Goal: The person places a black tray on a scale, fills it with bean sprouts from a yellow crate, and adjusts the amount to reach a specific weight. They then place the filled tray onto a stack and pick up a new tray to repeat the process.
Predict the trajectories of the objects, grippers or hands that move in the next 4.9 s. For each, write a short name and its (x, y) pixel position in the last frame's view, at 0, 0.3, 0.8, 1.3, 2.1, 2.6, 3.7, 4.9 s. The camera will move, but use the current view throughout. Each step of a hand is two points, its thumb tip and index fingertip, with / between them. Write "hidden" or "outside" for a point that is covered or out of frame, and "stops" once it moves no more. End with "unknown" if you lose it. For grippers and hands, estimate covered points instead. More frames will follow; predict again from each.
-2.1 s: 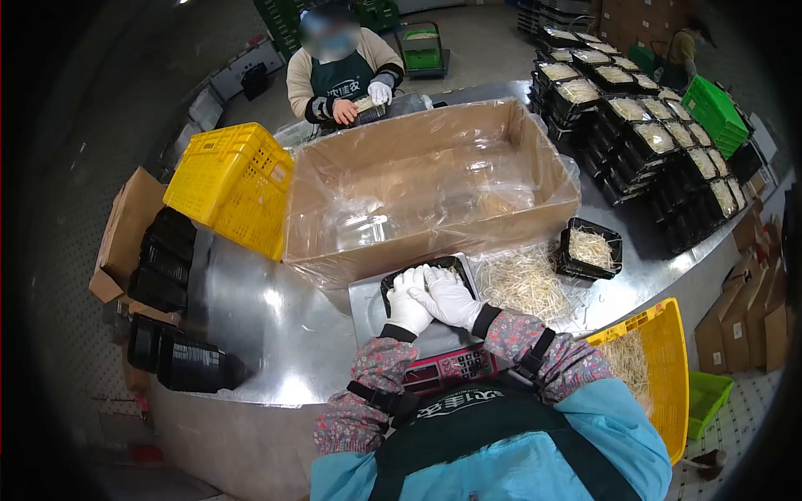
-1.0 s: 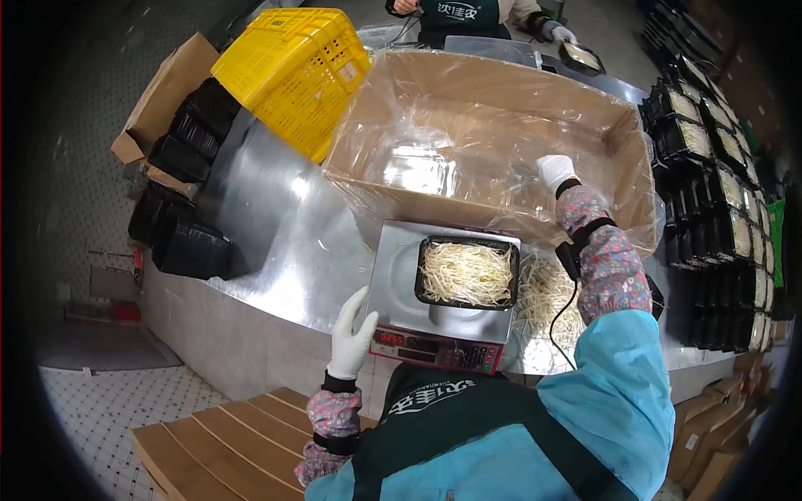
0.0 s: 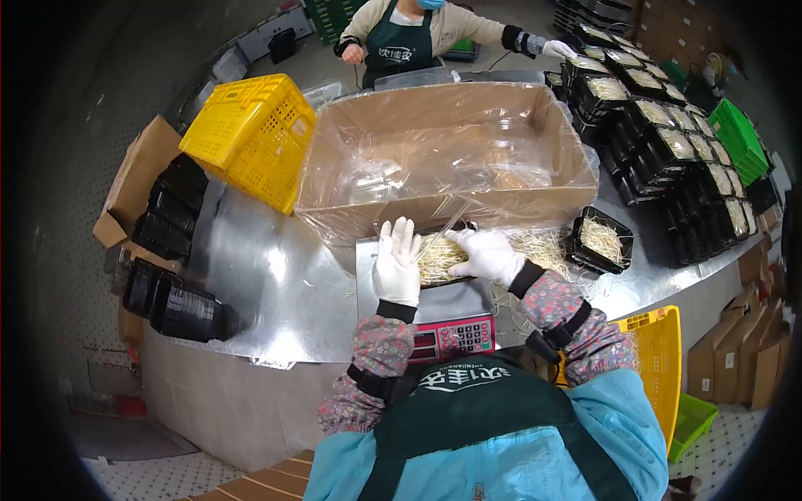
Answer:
black plastic tray: (435, 258) (441, 257) (437, 257) (437, 257) (436, 255) (435, 259) (439, 259) (605, 229)
clear plastic lid: (436, 233) (424, 233) (365, 216) (351, 245) (405, 216) (416, 237) (439, 257) (606, 228)
left hand: (383, 238)/(388, 221) (395, 240)/(398, 227) (327, 255)/(331, 238) (312, 275)/(315, 258) (381, 225)/(389, 213) (359, 226)/(370, 212) (402, 245)/(402, 238) (489, 241)/(488, 224)
right hand: (453, 268)/(451, 237) (466, 257)/(472, 252) (536, 259)/(539, 237) (476, 255)/(483, 251) (431, 268)/(436, 236) (444, 255)/(442, 220) (468, 230)/(470, 228) (631, 233)/(629, 227)

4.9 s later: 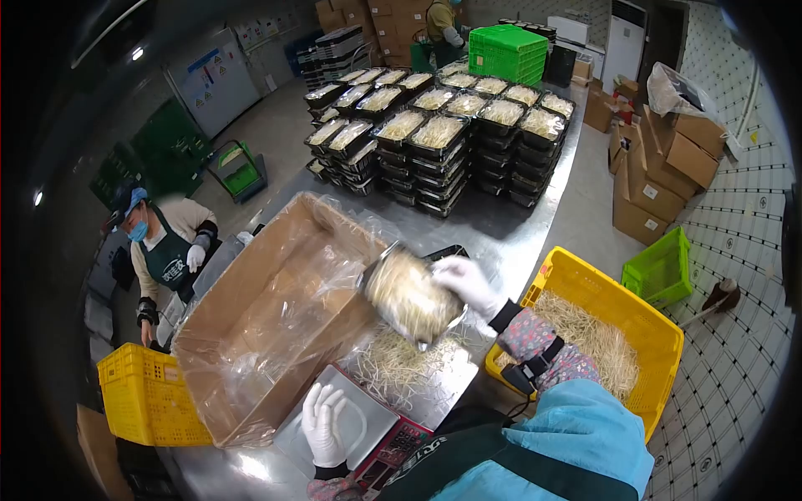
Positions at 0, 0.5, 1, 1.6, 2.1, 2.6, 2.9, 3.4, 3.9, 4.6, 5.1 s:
black plastic tray: (412, 296) (480, 209) stops
black plastic tray: (451, 256) (451, 256) (451, 256) (391, 332) (326, 421) stops
clear plastic lid: (412, 293) (480, 207) stops
handful of bean sprouts: hidden hidden hidden hidden hidden hidden hidden hidden (548, 367) (550, 350) (544, 349)
left hand: (322, 404)/(316, 386) (295, 441)/(288, 436) (342, 388)/(315, 380) (287, 467)/(288, 453) (286, 452)/(279, 436) (387, 419)/(374, 388) (521, 379)/(523, 333) (527, 388)/(553, 356) (533, 370)/(541, 349) (546, 349)/(549, 334) (508, 363)/(506, 347)
right hand: (435, 278)/(432, 271) (491, 212)/(496, 213) (468, 250)/(473, 253) (410, 309)/(412, 308) (424, 356)/(428, 333) (600, 367)/(619, 352) (577, 369)/(595, 343) (555, 401)/(560, 358) (565, 373)/(563, 359) (552, 364)/(562, 343) (546, 363)/(553, 339)

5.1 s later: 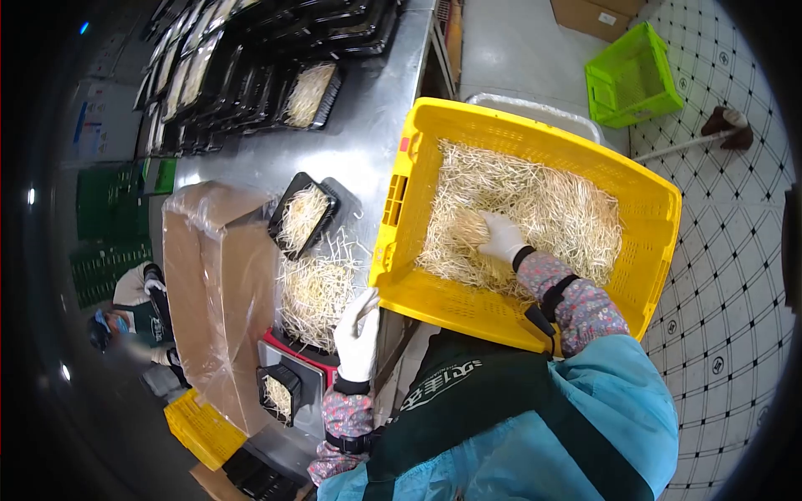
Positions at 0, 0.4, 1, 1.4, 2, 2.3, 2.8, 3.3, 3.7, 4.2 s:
handful of bean sprouts: (471, 229) (471, 239) (369, 274) (259, 416) (269, 402) (270, 396) hidden hidden hidden hidden
left hand: (373, 314)/(368, 291) (328, 374)/(319, 357) (259, 440)/(247, 432) (259, 430)/(246, 418) (268, 411)/(253, 403) (273, 405)/(259, 398) (273, 405)/(258, 399) (268, 431)/(258, 428) (270, 407)/(254, 403) (271, 403)/(258, 399)
right hand: (480, 248)/(482, 212) (485, 259)/(486, 221) (387, 308)/(371, 261) (263, 404)/(246, 405) (277, 390)/(263, 388) (270, 386)/(264, 384) (251, 365)/(244, 360) (270, 338)/(231, 314) (282, 409)/(256, 393) (275, 380)/(272, 370)

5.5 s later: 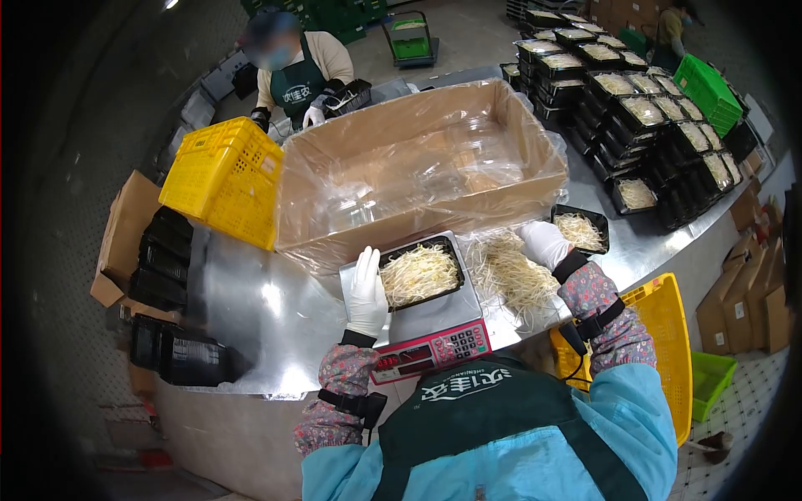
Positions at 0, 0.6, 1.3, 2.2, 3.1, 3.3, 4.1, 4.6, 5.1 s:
black plastic tray: (417, 273) (411, 279) (396, 305) (394, 273) (398, 282) (398, 282) (408, 285) (415, 281) (576, 220)
clear plastic lid: hidden hidden hidden (441, 184) (396, 249) (407, 288) (408, 282) (415, 280) (576, 219)
left hand: (380, 278)/(377, 253) (419, 274)/(418, 259) (405, 302)/(403, 284) (365, 283)/(356, 263) (334, 293)/(327, 272) (361, 302)/(357, 285) (367, 273)/(365, 273) (384, 311)/(380, 308) (505, 232)/(505, 220)
right hand: (517, 243)/(520, 235) (432, 253)/(433, 223) (424, 244)/(419, 236) (452, 192)/(434, 156) (444, 234)/(437, 214) (444, 283)/(442, 236) (429, 250)/(432, 253) (452, 297)/(467, 291) (601, 223)/(600, 216)

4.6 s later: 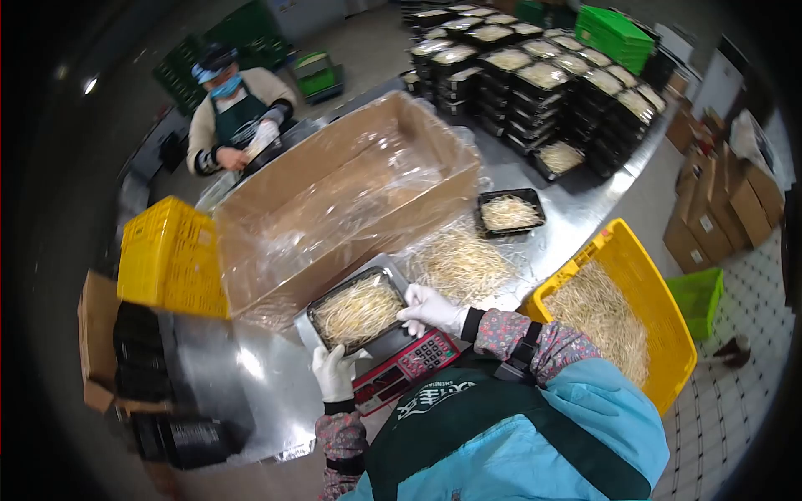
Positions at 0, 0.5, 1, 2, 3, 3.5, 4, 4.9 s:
black plastic tray: (358, 311) (494, 205) (559, 143) stops
black plastic tray: (510, 212) (510, 212) (510, 212) (415, 250) (350, 303) (350, 303) (350, 303) (358, 298)
clear plastic lid: (358, 309) (494, 203) (559, 141) stops
handful of bean sprouts: hidden hidden hidden hidden (464, 250) (469, 252) (459, 243) (390, 245)
left hand: (340, 347)/(335, 345) (423, 240)/(422, 228) (450, 235)/(451, 232) (381, 277)/(379, 269) (463, 284)/(447, 229) (445, 276)/(443, 263) (454, 286)/(448, 265) (347, 315)/(326, 298)
right hand: (398, 315)/(411, 306) (521, 199)/(519, 192) (578, 163)/(576, 170) (570, 193)/(559, 188) (483, 264)/(464, 225) (499, 219)/(501, 217) (469, 265)/(465, 218) (412, 257)/(395, 226)

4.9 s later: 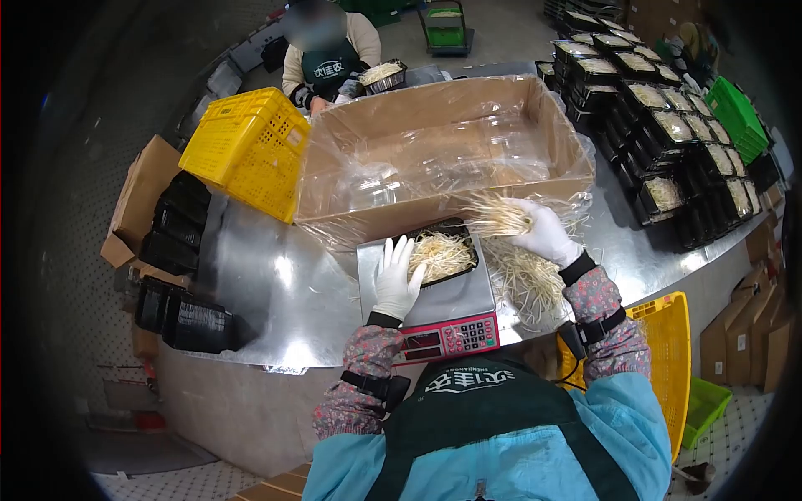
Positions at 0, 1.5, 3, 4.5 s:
handful of bean sprouts: (497, 218) (435, 253) hidden hidden
left hand: (419, 266)/(405, 241) (396, 259)/(382, 228) (437, 260)/(432, 239) (428, 268)/(425, 245)
right hand: (509, 239)/(505, 202) (545, 233)/(548, 227) (538, 235)/(541, 216) (485, 237)/(484, 232)

